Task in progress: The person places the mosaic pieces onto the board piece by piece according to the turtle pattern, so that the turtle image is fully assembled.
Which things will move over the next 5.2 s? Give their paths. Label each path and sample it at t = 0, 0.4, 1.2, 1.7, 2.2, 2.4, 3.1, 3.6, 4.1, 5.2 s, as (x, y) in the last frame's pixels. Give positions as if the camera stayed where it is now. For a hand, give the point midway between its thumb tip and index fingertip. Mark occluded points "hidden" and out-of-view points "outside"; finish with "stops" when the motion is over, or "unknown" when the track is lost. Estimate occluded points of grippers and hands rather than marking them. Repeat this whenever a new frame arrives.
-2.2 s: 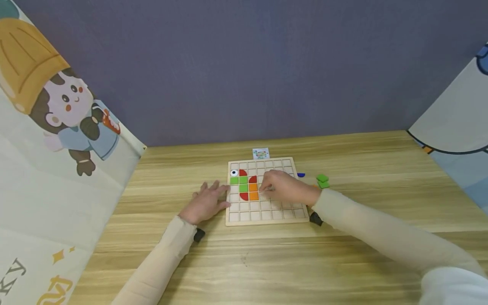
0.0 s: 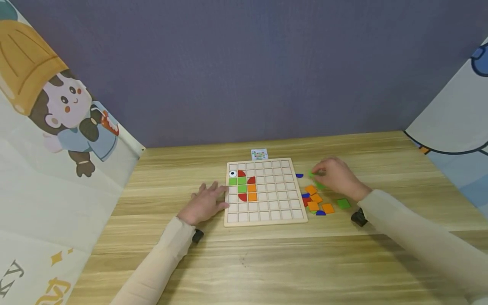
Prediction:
green square tile: (315, 175) (290, 175) (259, 180) stops
orange square tile: (311, 190) (311, 190) (311, 190) (311, 190) (311, 190) (311, 190) (311, 190) (311, 190) (313, 186) (294, 181)
right hand: (315, 178) (294, 179) (263, 183) (263, 180) (269, 178) (278, 178) (308, 183) (319, 191) (317, 189) (298, 185)

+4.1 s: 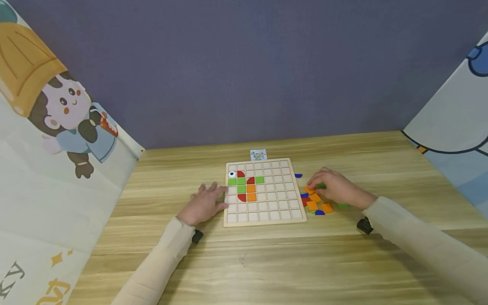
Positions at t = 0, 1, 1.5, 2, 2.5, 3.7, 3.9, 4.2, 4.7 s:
orange square tile: (310, 190) (292, 185) (269, 186) (259, 190) stops
right hand: (315, 193) (296, 188) (272, 189) (263, 194) (263, 194) (276, 189) (284, 189) (297, 189) (316, 190)

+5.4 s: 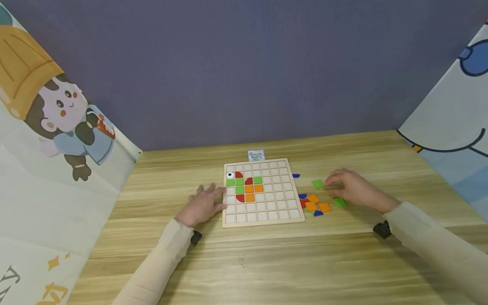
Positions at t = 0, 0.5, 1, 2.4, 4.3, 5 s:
green square tile: (318, 184) (318, 184) (318, 184) (308, 184) (259, 197) (258, 197)
right hand: (330, 192) (327, 187) (324, 186) (312, 188) (263, 201) (263, 201)

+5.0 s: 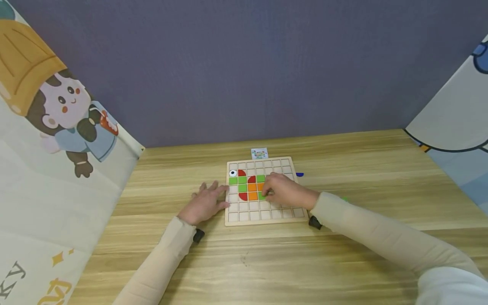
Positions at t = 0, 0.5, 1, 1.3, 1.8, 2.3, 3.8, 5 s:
orange square tile: (316, 203) (316, 203) (316, 203) (316, 203) (316, 203) (316, 206) (298, 189) (269, 184)
right hand: (266, 201) (263, 206) (278, 195) (292, 191) (313, 197) (321, 208) (303, 193) (274, 186)

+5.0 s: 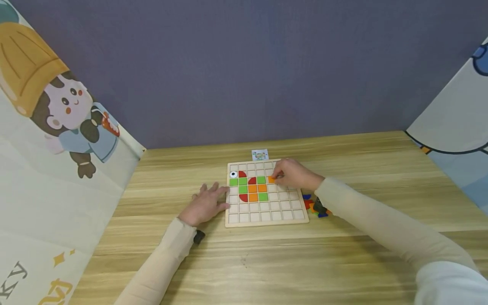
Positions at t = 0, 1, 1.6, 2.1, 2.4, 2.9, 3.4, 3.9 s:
right hand: (276, 182) (280, 182) (297, 187) (315, 203) (319, 215) (319, 209) (318, 216) (318, 217)

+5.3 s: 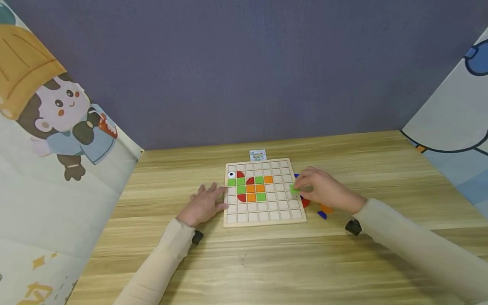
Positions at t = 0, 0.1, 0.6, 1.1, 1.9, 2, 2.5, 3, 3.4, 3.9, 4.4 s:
green square tile: (294, 189) (288, 188) (274, 187) (264, 201) stops
right hand: (300, 195) (294, 193) (278, 191) (267, 204) (273, 205) (277, 205) (297, 207) (309, 216) (319, 224) stops

